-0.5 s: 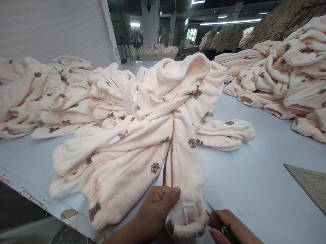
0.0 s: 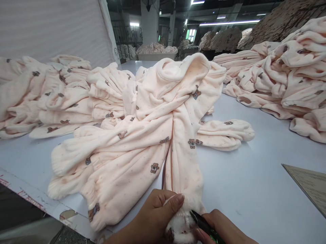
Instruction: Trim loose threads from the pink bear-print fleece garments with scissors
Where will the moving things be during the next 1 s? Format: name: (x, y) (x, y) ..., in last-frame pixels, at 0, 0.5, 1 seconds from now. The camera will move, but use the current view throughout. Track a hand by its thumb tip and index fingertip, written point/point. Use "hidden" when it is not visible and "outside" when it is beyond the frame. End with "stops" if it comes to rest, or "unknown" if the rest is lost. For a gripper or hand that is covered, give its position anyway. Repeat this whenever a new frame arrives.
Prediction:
pink bear-print fleece garment: (163, 132) (155, 130) (159, 127)
left hand: (183, 194)/(185, 222) (151, 208)/(137, 218) (134, 191)/(130, 198)

